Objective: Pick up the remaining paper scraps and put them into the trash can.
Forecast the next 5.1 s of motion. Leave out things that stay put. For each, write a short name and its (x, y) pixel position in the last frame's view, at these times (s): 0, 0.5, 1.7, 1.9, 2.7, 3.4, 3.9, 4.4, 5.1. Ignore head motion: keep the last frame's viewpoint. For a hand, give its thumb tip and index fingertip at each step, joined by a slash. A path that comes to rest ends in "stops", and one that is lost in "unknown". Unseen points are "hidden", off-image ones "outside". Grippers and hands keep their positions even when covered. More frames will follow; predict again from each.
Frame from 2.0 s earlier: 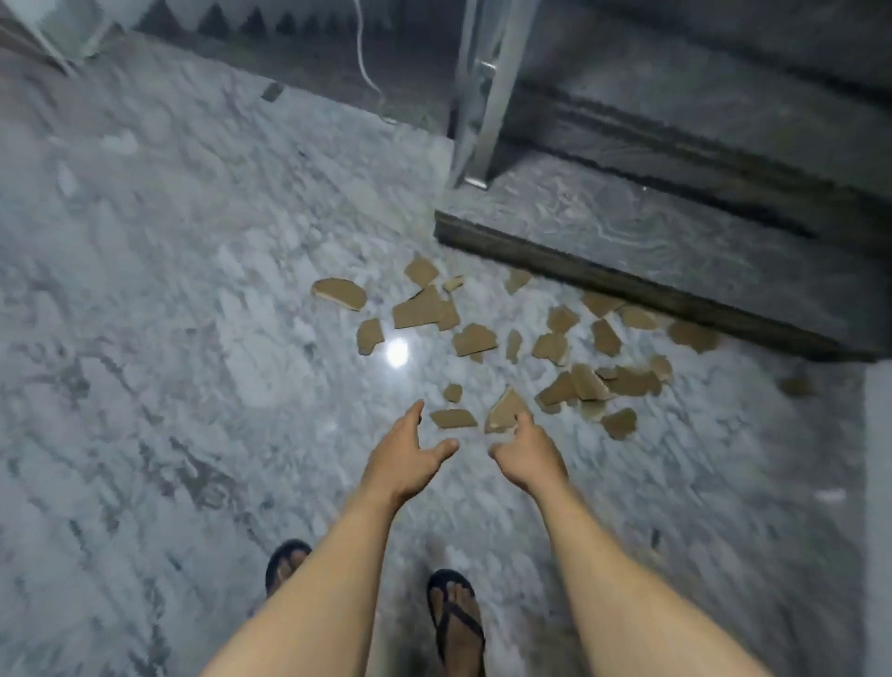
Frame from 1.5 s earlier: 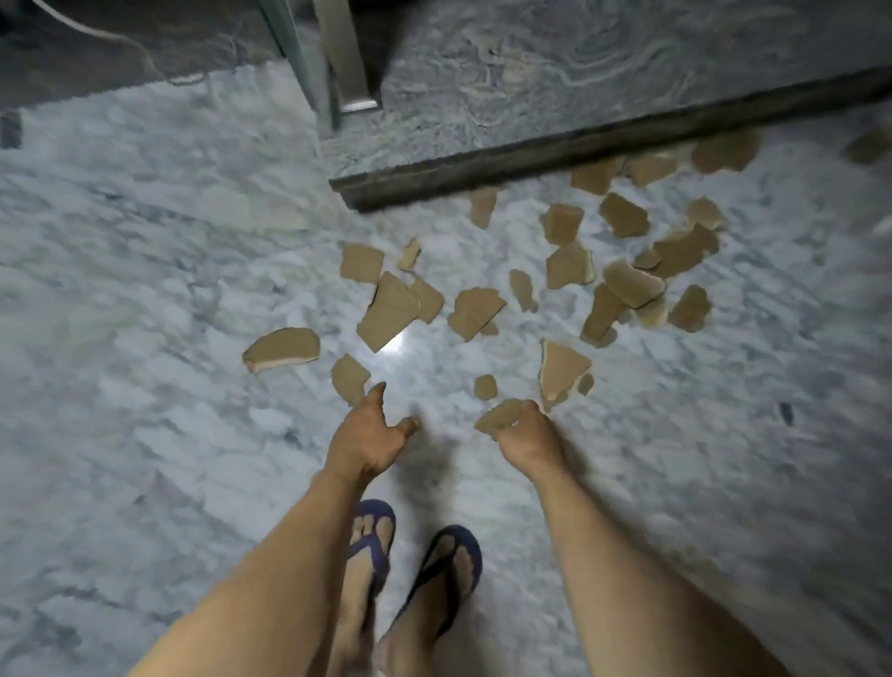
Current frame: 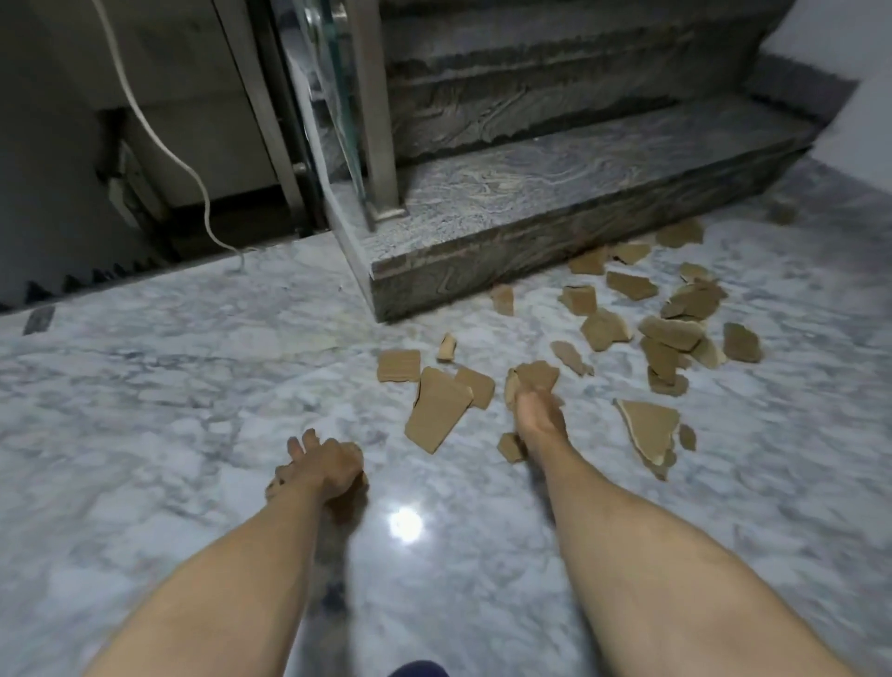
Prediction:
bunch of brown paper scraps: (343, 494) (354, 466) (454, 381) (438, 368) (415, 369) (421, 377) (477, 366) (480, 371) (494, 364)
bunch of brown paper scraps: (517, 391) (502, 444) (524, 395) (522, 363) (461, 350) (490, 340) (632, 407) (632, 405) (533, 348)
left hand: (348, 452)/(330, 450) (349, 460)/(332, 455) (461, 383)/(436, 372) (449, 365)/(427, 360) (428, 364)/(397, 349) (434, 358)/(408, 351) (495, 352)/(465, 342) (497, 360)/(479, 346) (508, 352)/(494, 339)
right hand: (524, 380)/(531, 385) (496, 459)/(512, 449) (504, 396)/(553, 383) (506, 388)/(534, 374) (461, 382)/(473, 354) (479, 355)/(485, 342) (615, 414)/(678, 410) (615, 420)/(675, 416) (527, 356)/(538, 346)

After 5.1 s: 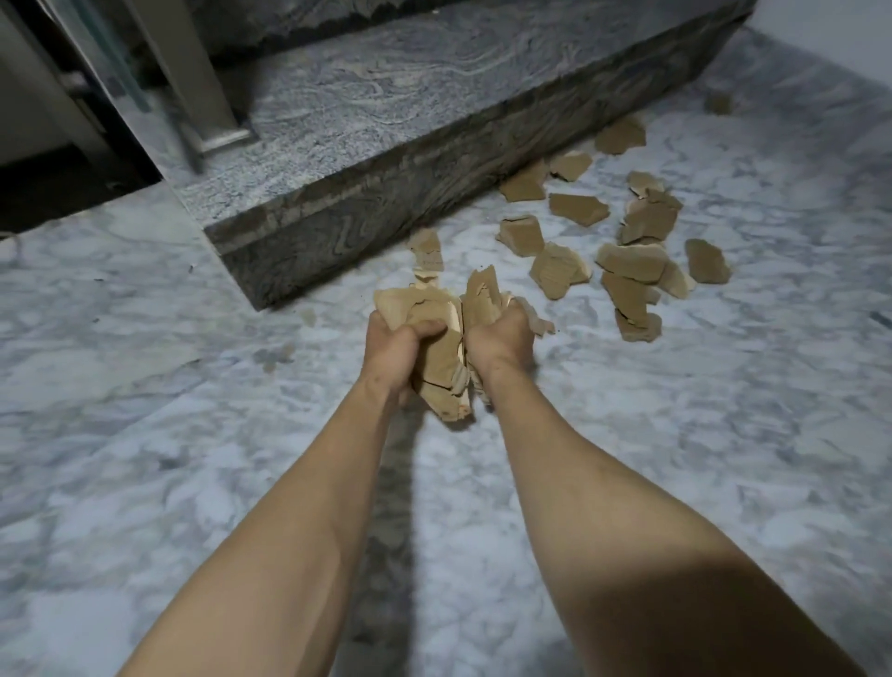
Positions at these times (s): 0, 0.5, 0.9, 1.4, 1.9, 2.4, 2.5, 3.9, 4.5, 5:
bunch of brown paper scraps: (431, 349) (408, 362) (414, 367) (388, 380) (403, 351) (454, 323) (461, 318) (455, 253) (454, 261) (523, 267)
bunch of brown paper scraps: (482, 321) (480, 356) (475, 355) (464, 352) (502, 316) (498, 304) (501, 307) (539, 259) (509, 227) (588, 238)
left hand: (448, 329)/(426, 311) (409, 341)/(411, 337) (418, 350)/(409, 340) (392, 360)/(382, 351) (404, 328)/(397, 319) (459, 310)/(443, 305) (472, 313)/(450, 304) (477, 239)/(441, 236) (480, 247)/(455, 248) (546, 260)/(530, 253)
right hand: (473, 329)/(485, 311) (487, 377)/(497, 346) (487, 385)/(492, 354) (475, 386)/(472, 353) (489, 331)/(513, 304) (504, 315)/(511, 309) (504, 316)/(509, 312) (547, 276)/(563, 251) (509, 238)/(538, 221) (571, 246)/(609, 234)

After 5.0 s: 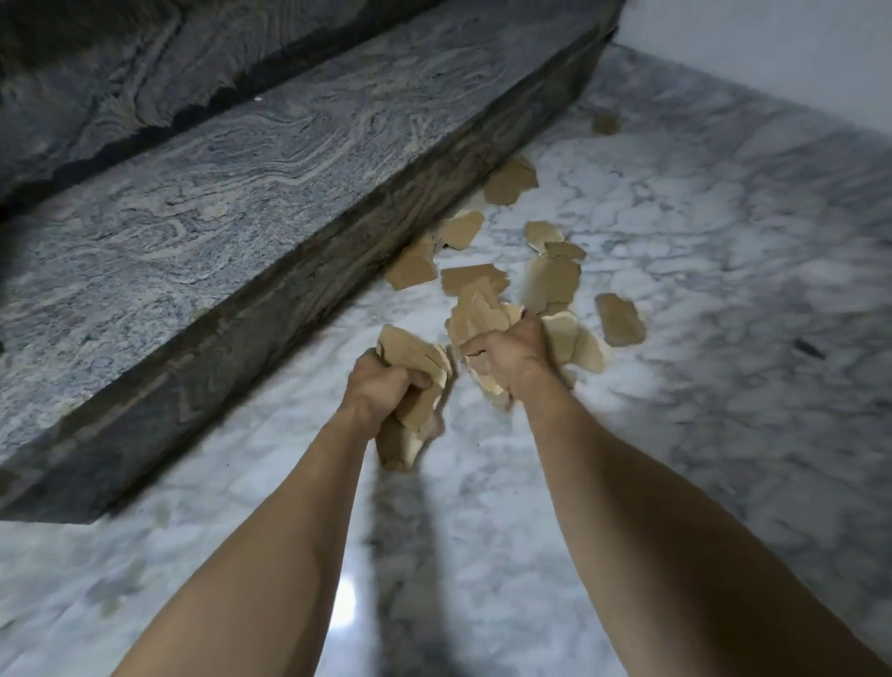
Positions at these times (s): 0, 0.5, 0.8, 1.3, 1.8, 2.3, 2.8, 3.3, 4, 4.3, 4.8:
bunch of brown paper scraps: (413, 391) (548, 424) (545, 424) (470, 394) (487, 435) (526, 440) (527, 419) (537, 417) (440, 440) (427, 432) (446, 446)
bunch of brown paper scraps: (482, 335) (576, 349) (558, 344) (593, 327) (550, 360) (560, 367) (641, 382) (636, 403) (551, 439) (552, 421) (515, 375)
left hand: (433, 384)/(421, 366) (568, 407)/(518, 372) (567, 412)/(521, 374) (498, 382)/(476, 359) (525, 426)/(493, 400) (542, 451)/(517, 429) (564, 410)/(538, 397) (565, 405)/(559, 394) (477, 427)/(450, 402) (461, 423)/(437, 393) (464, 437)/(456, 416)
right hand: (462, 354)/(507, 320) (565, 371)/(584, 307) (542, 373)/(551, 326) (571, 349)/(602, 315) (537, 391)/(583, 351) (549, 405)/(572, 381) (652, 421)/(646, 382) (649, 443)/(625, 404) (554, 474)/(555, 403) (558, 460)/(564, 395) (512, 405)/(525, 370)

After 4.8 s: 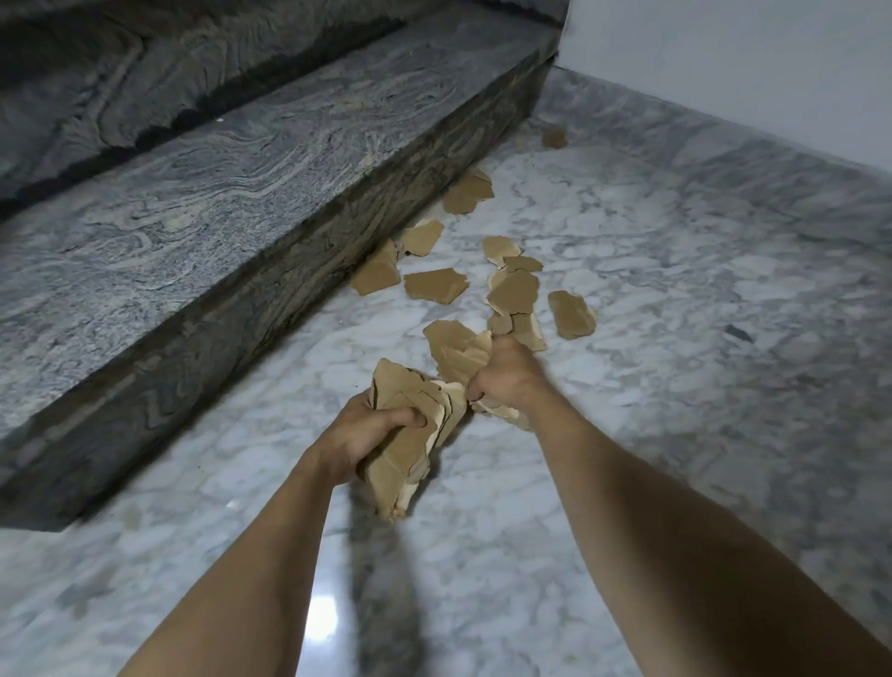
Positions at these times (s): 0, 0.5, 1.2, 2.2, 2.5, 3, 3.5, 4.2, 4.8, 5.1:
bunch of brown paper scraps: (408, 434) (381, 425) (386, 400) (521, 355) (530, 367) (487, 334) (436, 297) (416, 287) (399, 289) (397, 287)
bunch of brown paper scraps: (471, 366) (487, 365) (451, 385) (564, 311) (598, 314) (533, 272) (522, 253) (491, 257) (482, 255) (438, 253)
left hand: (424, 424)/(417, 407) (404, 402)/(379, 392) (400, 379)/(354, 382) (533, 323)/(504, 319) (555, 351)/(529, 354) (492, 347)/(495, 326) (455, 285)/(418, 260) (439, 267)/(400, 270) (408, 268)/(369, 276) (406, 260)/(366, 276)
right hand: (468, 393)/(481, 361) (475, 390)/(499, 346) (454, 403)/(483, 365) (566, 329)/(585, 301) (597, 331)/(613, 313) (522, 287)/(515, 286) (515, 264)/(517, 251) (485, 268)/(491, 237) (480, 264)/(485, 232) (447, 261)/(434, 211)

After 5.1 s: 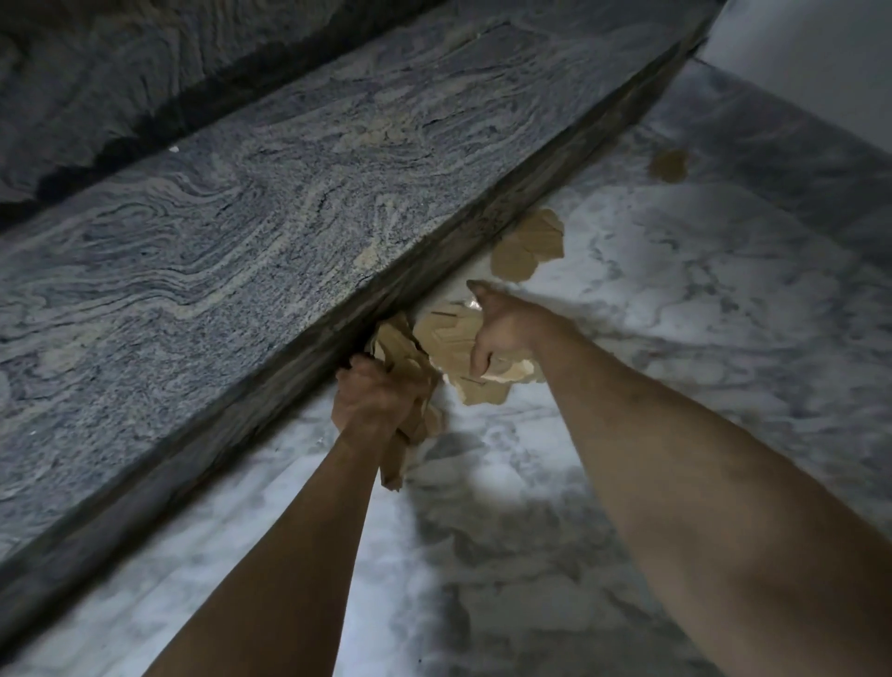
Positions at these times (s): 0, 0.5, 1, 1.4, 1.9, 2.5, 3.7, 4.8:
bunch of brown paper scraps: (404, 394) (429, 376) (511, 302) (514, 318) (548, 261) (595, 235) (603, 233) hidden
bunch of brown paper scraps: (468, 352) (488, 340) (584, 248) (541, 246) (608, 204) (653, 200) (696, 220) hidden
left hand: (421, 363)/(367, 365) (447, 358)/(408, 357) (544, 281)/(507, 263) (557, 282)/(519, 272) (590, 238)/(554, 238) (641, 206)/(585, 206) (641, 217)/(602, 210) unknown
right hand: (476, 374)/(474, 283) (485, 370)/(500, 302) (587, 263)/(575, 203) (551, 264)/(537, 203) (596, 218)/(606, 199) (649, 204)/(668, 154) (678, 220)/(697, 214) unknown

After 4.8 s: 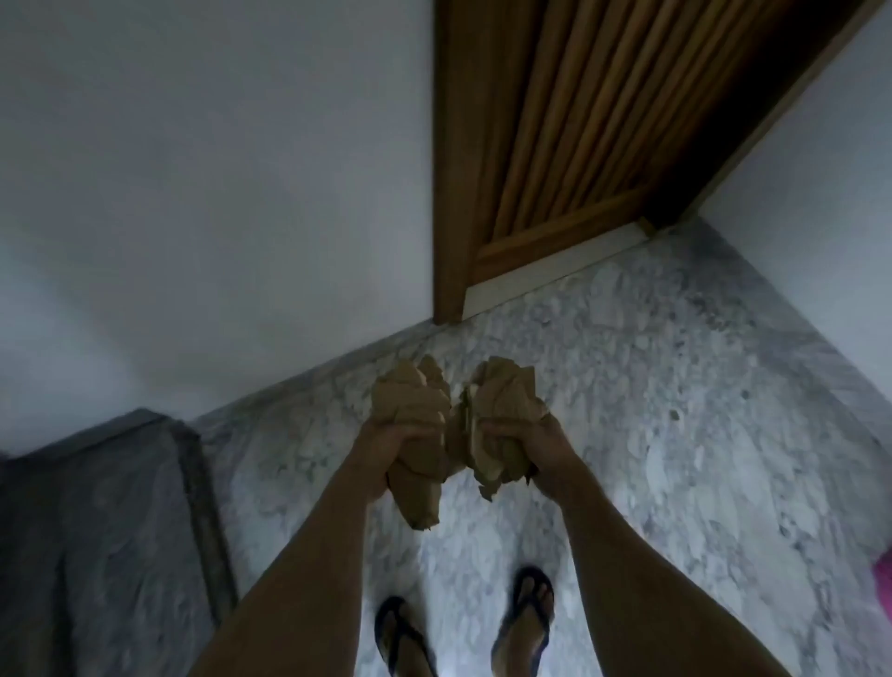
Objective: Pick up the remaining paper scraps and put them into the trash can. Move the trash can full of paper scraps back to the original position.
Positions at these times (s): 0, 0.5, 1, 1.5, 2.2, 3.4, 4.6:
bunch of brown paper scraps: (415, 437) (752, 408) outside outside outside outside outside
bunch of brown paper scraps: (503, 423) outside outside outside outside outside outside
left hand: (440, 432)/(433, 411) (785, 407)/(764, 379) outside outside outside outside unknown
right hand: (480, 429)/(486, 413) (856, 430)/(843, 410) outside outside outside outside unknown

